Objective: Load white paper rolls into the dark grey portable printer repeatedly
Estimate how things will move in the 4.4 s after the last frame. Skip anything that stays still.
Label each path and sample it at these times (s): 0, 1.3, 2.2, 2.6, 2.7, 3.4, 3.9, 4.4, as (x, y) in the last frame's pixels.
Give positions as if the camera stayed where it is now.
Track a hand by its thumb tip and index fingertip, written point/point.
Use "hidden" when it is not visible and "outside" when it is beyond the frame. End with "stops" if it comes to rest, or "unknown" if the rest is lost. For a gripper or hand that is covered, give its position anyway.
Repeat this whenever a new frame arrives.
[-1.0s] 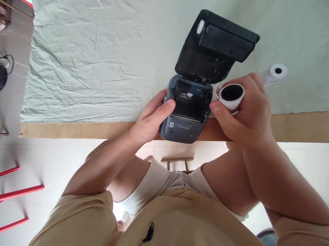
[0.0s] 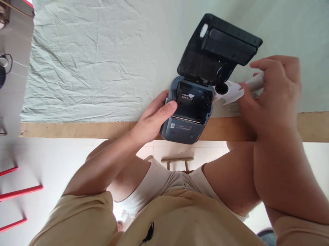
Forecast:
dark grey portable printer: (190, 100) (190, 100) (192, 100) (190, 100) (190, 100) (192, 101) (191, 109) (190, 109)
thick white paper roll with narrow core: (257, 82) (210, 109) (191, 109) (189, 108) (190, 108) (192, 112) hidden hidden
left hand: (176, 92)/(182, 105) (178, 95)/(183, 104) (173, 102)/(185, 107) (180, 114)/(184, 77) (179, 119)/(183, 75) (178, 135)/(178, 74) (181, 129)/(178, 75) (177, 106)/(179, 79)
right hand: (232, 91)/(247, 66) (196, 120)/(203, 114) (188, 127)/(183, 124) (196, 140)/(178, 122) (200, 139)/(182, 122) (227, 117)/(250, 67) (197, 119)/(216, 141) (189, 119)/(218, 139)

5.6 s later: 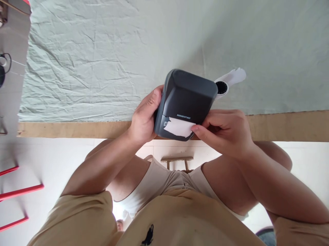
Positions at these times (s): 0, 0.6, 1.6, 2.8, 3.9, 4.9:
thin white paper roll with wide black core: (221, 88) (221, 88) (221, 88) (221, 88) (224, 99) (233, 100)
thick white paper roll with narrow core: hidden (184, 117) (191, 106) (265, 74) stops
left hand: (167, 78)/(180, 95) (161, 86)/(180, 97) (178, 97)/(183, 100) (172, 92)/(179, 86) (169, 99)/(178, 87) (169, 108)/(181, 87)
right hand: (187, 124)/(205, 139) (205, 115)/(214, 138) (199, 112)/(188, 100) (227, 101)/(233, 78) (216, 108)/(210, 91) (206, 121)/(217, 114)

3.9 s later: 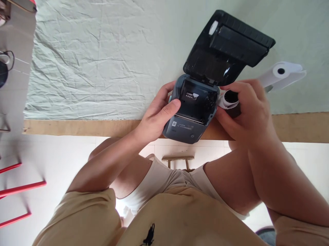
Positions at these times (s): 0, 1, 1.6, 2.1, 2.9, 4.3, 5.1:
dark grey portable printer: (194, 100) (195, 100) (191, 100) (195, 101) (194, 108) (191, 106) (196, 100)
thin white paper roll with wide black core: (229, 99) (240, 100) (192, 103) (195, 110) hidden hidden (198, 105)
left hand: (175, 98)/(183, 87) (174, 107)/(186, 86) (173, 114)/(189, 91) (180, 127)/(183, 80) (184, 123)/(185, 79) (152, 78)/(175, 110) (188, 95)/(185, 104)
right hand: (219, 108)/(214, 91) (210, 121)/(222, 114) (205, 98)/(203, 111) (201, 128)/(197, 120) (211, 112)/(213, 83) (193, 124)/(204, 78) (235, 106)/(246, 76)

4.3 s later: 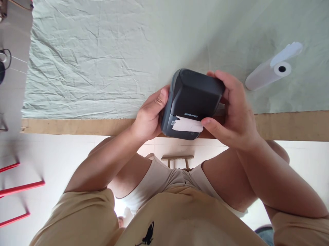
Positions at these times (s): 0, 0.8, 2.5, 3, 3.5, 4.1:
dark grey portable printer: (191, 104) (196, 98) stops
thin white paper roll with wide black core: hidden (199, 102) (244, 88) (230, 89) stops
thick white paper roll with narrow core: (269, 74) (269, 74) (269, 74) (269, 74) (269, 74) (266, 81)
left hand: (152, 76)/(175, 108) (188, 92)/(185, 102) (183, 94)/(187, 102) (187, 99)/(188, 101) (181, 93)/(186, 103) (180, 96)/(187, 103)
right hand: (193, 122)/(204, 76) (236, 104)/(248, 72) (220, 98)/(229, 87) unknown

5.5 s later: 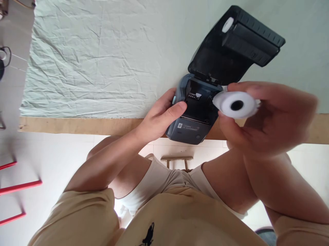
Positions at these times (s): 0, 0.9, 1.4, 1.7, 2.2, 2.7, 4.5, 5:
dark grey portable printer: (197, 99) (194, 98) (197, 99) (198, 108) (194, 107) (192, 103) (198, 99) (196, 99)
thick white paper roll with narrow core: hidden (194, 106) (198, 108) hidden hidden hidden (201, 106) (251, 90)
left hand: (182, 100)/(190, 101) (185, 110)/(187, 77) (183, 127)/(185, 74) (186, 135)/(188, 76) (183, 109)/(188, 91) (166, 74)/(188, 87) (177, 83)/(190, 105) (178, 80)/(186, 106)
right hand: (212, 109)/(221, 97) (195, 129)/(187, 121) (230, 115)/(253, 58) unknown

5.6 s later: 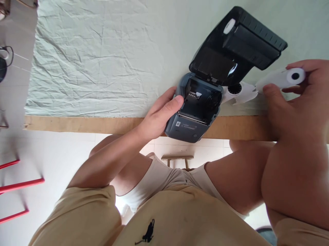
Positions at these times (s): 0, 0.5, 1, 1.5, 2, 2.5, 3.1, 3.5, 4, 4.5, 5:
dark grey portable printer: (196, 98) (196, 97) (196, 98) (199, 97) (197, 98) (203, 97) (201, 97) (202, 98) (201, 106) (200, 107) (198, 103)
thin white paper roll with wide black core: (232, 91) (232, 89) (237, 97) (239, 96) (271, 93) (235, 104) (203, 106) (204, 108) hidden hidden hidden
left hand: (186, 83)/(188, 104) (184, 82)/(188, 103) (185, 89)/(187, 104) (184, 96)/(189, 104) (180, 92)/(190, 103) (190, 100)/(197, 97) (189, 104)/(194, 84) (191, 132)/(189, 67) (190, 121)/(191, 71) (185, 99)/(197, 86) (164, 74)/(194, 95)
right hand: (253, 82)/(275, 72) (219, 100)/(229, 74) (226, 105)/(221, 89) (223, 108)/(228, 85) (232, 109)/(267, 76) (213, 110)/(227, 110) (199, 123)/(195, 119) (231, 114)/(269, 57) (229, 106)/(224, 79) (205, 118)/(212, 83) (205, 119)/(219, 72)

